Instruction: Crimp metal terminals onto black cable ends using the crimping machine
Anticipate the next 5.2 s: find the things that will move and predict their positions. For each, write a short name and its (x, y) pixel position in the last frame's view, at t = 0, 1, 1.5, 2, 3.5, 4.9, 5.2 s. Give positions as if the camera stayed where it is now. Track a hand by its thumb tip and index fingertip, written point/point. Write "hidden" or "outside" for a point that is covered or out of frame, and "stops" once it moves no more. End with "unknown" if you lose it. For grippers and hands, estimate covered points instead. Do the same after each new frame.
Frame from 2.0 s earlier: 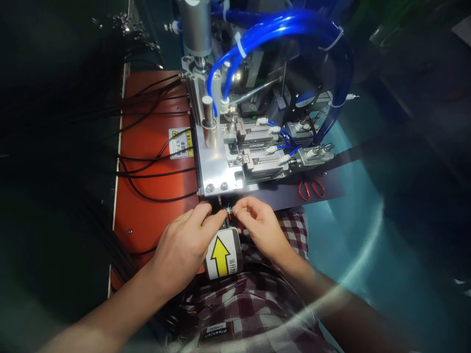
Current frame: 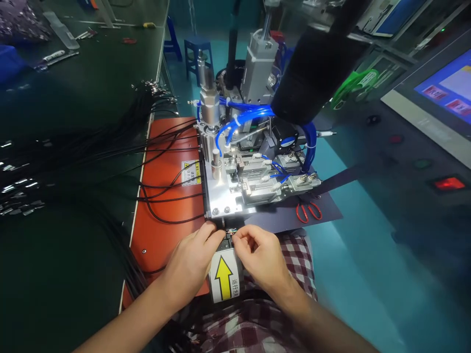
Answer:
black cable with stripped end: (155, 271) (157, 270) (163, 268) (161, 274) (169, 257) (173, 228) (173, 228)
left hand: (212, 242)/(224, 237) (208, 246)/(223, 232) (215, 245)/(230, 233) (202, 257)/(211, 235) (215, 250)/(228, 234) (189, 264)/(194, 237) (181, 251)/(195, 239)
right hand: (235, 236)/(236, 245) (234, 223)/(237, 234) (234, 223)/(237, 233) (234, 224)/(237, 234) (235, 222)/(238, 235) (260, 223)/(255, 232) (265, 228)/(263, 237)

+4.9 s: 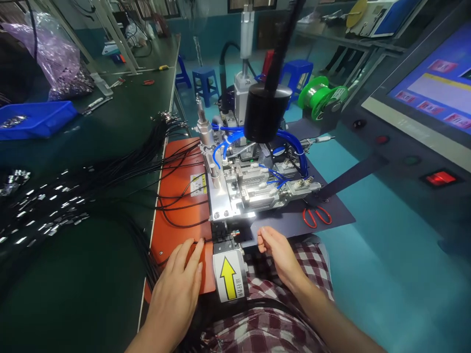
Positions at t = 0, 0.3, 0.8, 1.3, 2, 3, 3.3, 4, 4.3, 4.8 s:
black cable with stripped end: hidden hidden (188, 260) (230, 266) (228, 255) (232, 260) (232, 251) stops
left hand: (199, 264)/(203, 239) (191, 250)/(203, 241) (174, 261)/(183, 257) (224, 274)/(233, 256) (235, 257)/(236, 269) (238, 260)/(241, 269) (237, 254)/(237, 259) (239, 248)/(236, 249) (238, 248)/(235, 255) (237, 249)/(235, 256)
right hand: (261, 226)/(258, 236) (266, 231)/(265, 240) (250, 254)/(249, 252) (245, 268)/(245, 270) (239, 250)/(242, 255) (243, 249)/(244, 256) (243, 252)/(245, 258) (238, 253)/(243, 262) (242, 245)/(243, 249) (240, 247)/(242, 254)

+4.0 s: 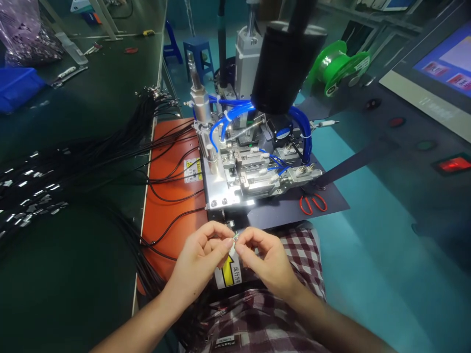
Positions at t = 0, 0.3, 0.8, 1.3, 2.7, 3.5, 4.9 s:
black cable with stripped end: (230, 240) (230, 242) (231, 241) (233, 245) (232, 241) (220, 266) (222, 246)
left hand: (237, 238)/(233, 240) (236, 239)/(232, 245) (235, 239)/(233, 246) (237, 245)/(234, 252) (241, 238)/(231, 250) (235, 261)/(225, 267) (227, 244)/(225, 250)
right hand: (236, 244)/(241, 253) (240, 235)/(241, 239) (238, 237)/(240, 244) (239, 236)/(242, 245) (243, 242)/(247, 246) (232, 258)/(234, 261) (227, 244)/(232, 249)

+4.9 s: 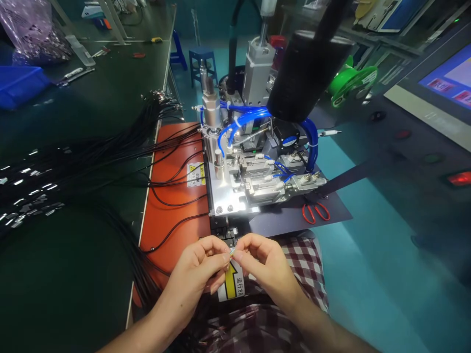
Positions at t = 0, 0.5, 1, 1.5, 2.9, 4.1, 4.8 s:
black cable with stripped end: (227, 255) (228, 255) (228, 254) (230, 254) (231, 232) stops
left hand: (232, 253)/(230, 259) (233, 252)/(230, 259) (235, 252)/(231, 259) (237, 252)/(231, 260) (220, 240)/(233, 232) stops
right hand: (233, 253)/(237, 258) (233, 252)/(237, 257) (235, 253)/(237, 257) (237, 249)/(239, 259) (240, 225)/(244, 234) stops

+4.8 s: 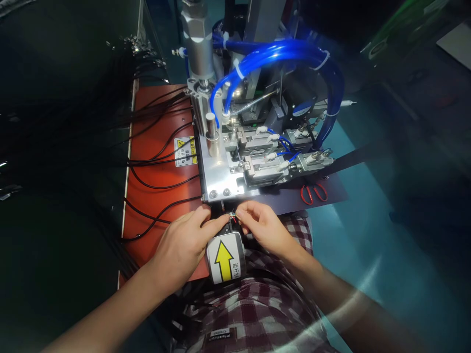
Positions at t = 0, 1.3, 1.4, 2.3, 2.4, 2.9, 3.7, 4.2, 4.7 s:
black cable with stripped end: (225, 218) (224, 218) (224, 218) (225, 217) (225, 217) (226, 217) (224, 219) (129, 244) (128, 229)
left hand: (215, 226)/(228, 216) (212, 225)/(225, 219) (213, 225)/(225, 219) (213, 226)/(225, 220) (212, 226)/(225, 219) (213, 228)/(224, 219) (209, 227)/(226, 220) (165, 254)/(192, 226) (170, 233)/(189, 209)
right hand: (235, 210)/(239, 220) (235, 211)/(236, 219) (235, 210)/(237, 219) (236, 214)/(239, 224) (238, 210)/(239, 221) (232, 209)/(237, 218) (231, 209)/(236, 220) (232, 210)/(234, 219) (256, 212)/(256, 223)

